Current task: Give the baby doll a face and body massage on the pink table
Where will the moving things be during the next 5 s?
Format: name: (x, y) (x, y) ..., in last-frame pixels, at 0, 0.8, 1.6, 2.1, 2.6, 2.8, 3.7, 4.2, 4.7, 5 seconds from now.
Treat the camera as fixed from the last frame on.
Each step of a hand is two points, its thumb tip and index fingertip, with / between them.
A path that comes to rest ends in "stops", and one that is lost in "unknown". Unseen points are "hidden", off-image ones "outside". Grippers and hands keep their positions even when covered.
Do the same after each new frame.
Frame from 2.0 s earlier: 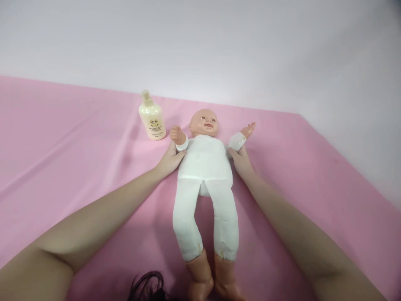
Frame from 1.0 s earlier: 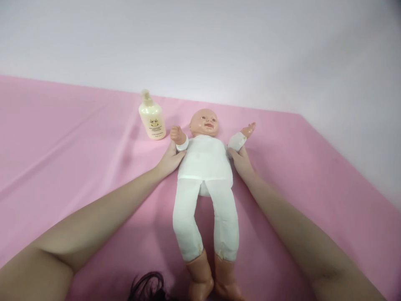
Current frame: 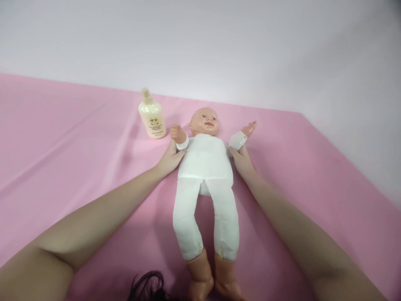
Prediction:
left hand: (187, 149)/(186, 140) (187, 149)/(186, 139) (187, 149)/(186, 140) (187, 149)/(186, 139) (187, 149)/(186, 140) (187, 149)/(186, 139) (188, 152)/(193, 141) (180, 141)/(177, 133) (184, 145)/(185, 135) (186, 150)/(194, 140)
right hand: (230, 148)/(231, 138) (230, 148)/(231, 138) (230, 148)/(231, 138) (230, 148)/(231, 138) (230, 148)/(230, 138) (230, 148)/(231, 138) (228, 154)/(223, 146) unknown

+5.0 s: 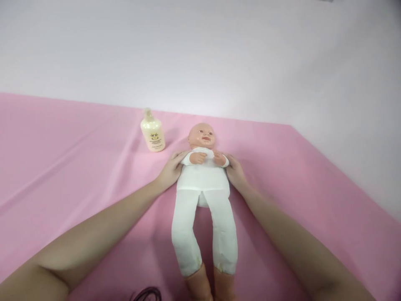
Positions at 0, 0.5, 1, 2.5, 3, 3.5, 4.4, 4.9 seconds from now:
baby doll in white clothes: (203, 187) (203, 187) (203, 186) (200, 178) (202, 176) (201, 180) (203, 186) (203, 187)
left hand: (185, 162)/(192, 153) (175, 152)/(171, 144) (178, 156)/(178, 144) (185, 159)/(194, 149) (167, 147)/(162, 141) (173, 151)/(170, 139) (176, 153)/(172, 147) (189, 162)/(191, 152)
right hand: (225, 166)/(217, 155) (232, 158)/(236, 150) (228, 162)/(225, 150) (220, 166)/(212, 153) unknown

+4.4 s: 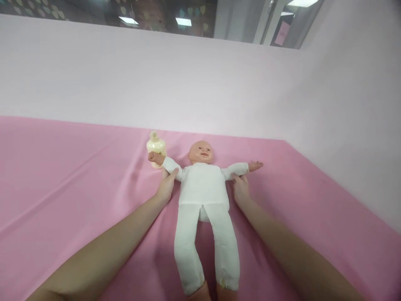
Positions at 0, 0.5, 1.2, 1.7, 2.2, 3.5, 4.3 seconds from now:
left hand: (178, 168)/(175, 163) (191, 177)/(192, 167) (189, 182)/(198, 177) (185, 170)/(182, 156) (186, 173)/(181, 158) stops
right hand: (232, 175)/(234, 167) (221, 179)/(218, 170) (219, 181)/(213, 177) (224, 173)/(226, 161) (221, 174)/(227, 161) stops

